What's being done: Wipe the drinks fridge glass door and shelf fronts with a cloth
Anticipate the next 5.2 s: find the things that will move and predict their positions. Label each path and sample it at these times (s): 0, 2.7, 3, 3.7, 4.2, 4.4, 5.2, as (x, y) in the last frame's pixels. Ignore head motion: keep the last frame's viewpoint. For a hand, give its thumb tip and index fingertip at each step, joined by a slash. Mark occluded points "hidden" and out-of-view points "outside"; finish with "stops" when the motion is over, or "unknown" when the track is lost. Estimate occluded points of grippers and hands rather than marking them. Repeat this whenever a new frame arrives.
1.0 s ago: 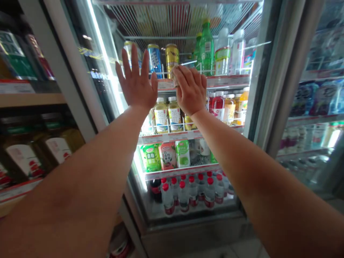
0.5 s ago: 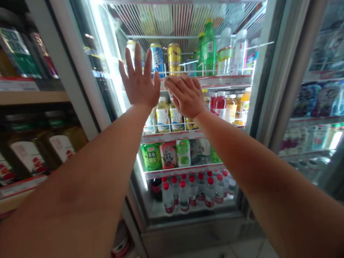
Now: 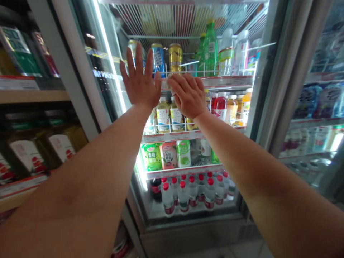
beige patterned cloth: (171, 83) hidden (194, 78) (198, 85) (216, 77) (196, 92) (199, 95)

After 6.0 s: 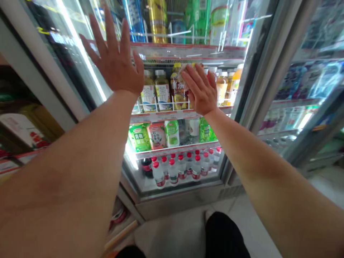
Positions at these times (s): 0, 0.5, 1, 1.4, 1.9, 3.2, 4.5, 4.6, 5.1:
beige patterned cloth: (183, 76) (180, 12) (186, 32) (172, 34) (162, 48) (180, 38) (172, 51) (173, 48) (161, 68)
right hand: (190, 92)/(182, 74) (190, 29)/outside (195, 44)/(190, 16) (183, 51)/(173, 25) (171, 62)/(157, 44) (185, 58)/(177, 35) (181, 67)/(169, 46) (183, 64)/(173, 44) (172, 81)/(156, 67)

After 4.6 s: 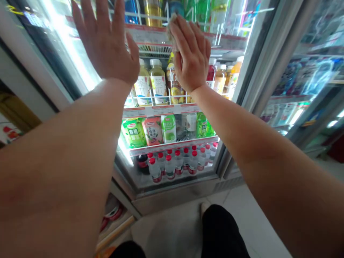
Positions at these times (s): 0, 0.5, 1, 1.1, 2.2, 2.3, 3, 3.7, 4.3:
beige patterned cloth: (172, 32) (157, 55) (166, 45) (178, 35) (190, 3) (189, 10) (181, 26) (189, 35) (180, 46)
left hand: (133, 36)/outside (133, 34)/outside (131, 36)/outside (132, 36)/outside (131, 36)/outside (131, 35)/outside (133, 34)/outside (130, 37)/(122, 1) (129, 37)/(121, 1)
right hand: (183, 52)/(171, 27) (170, 71)/(151, 54) (178, 62)/(162, 41) (182, 58)/(171, 35) (201, 26)/outside (194, 33)/(190, 6) (192, 50)/(184, 22) (196, 51)/(192, 25) (188, 63)/(179, 40)

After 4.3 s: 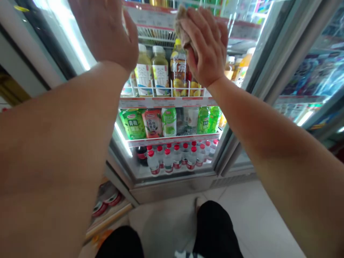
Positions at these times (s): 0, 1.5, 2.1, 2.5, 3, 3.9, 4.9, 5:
beige patterned cloth: (183, 27) (169, 14) (148, 18) (143, 10) (152, 10) hidden outside outside
left hand: (126, 13)/outside (150, 37)/outside (141, 28)/(128, 2) (141, 23)/outside (159, 18)/outside unknown
right hand: (191, 49)/(183, 21) (185, 38)/(168, 2) (198, 61)/(197, 28) (198, 63)/(190, 29) (199, 63)/(192, 29) (199, 62)/(193, 32) stops

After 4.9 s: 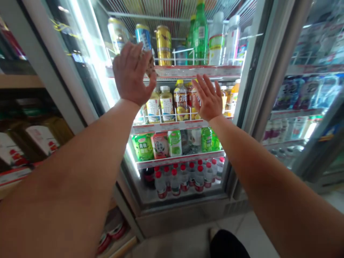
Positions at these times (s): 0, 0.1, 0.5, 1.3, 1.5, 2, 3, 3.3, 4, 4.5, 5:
beige patterned cloth: (149, 63) (149, 63) (151, 66) (137, 56) (155, 69) (145, 61) (147, 64) (163, 81) (143, 59) (159, 72) (163, 78)
left hand: (157, 77)/(149, 52) (157, 77)/(150, 52) (157, 82)/(155, 57) (146, 68)/(134, 43) (158, 79)/(157, 61) (150, 75)/(147, 53) (149, 73)/(144, 51) (169, 98)/(167, 74) (160, 88)/(158, 61) (164, 88)/(166, 73) (170, 99)/(172, 90)

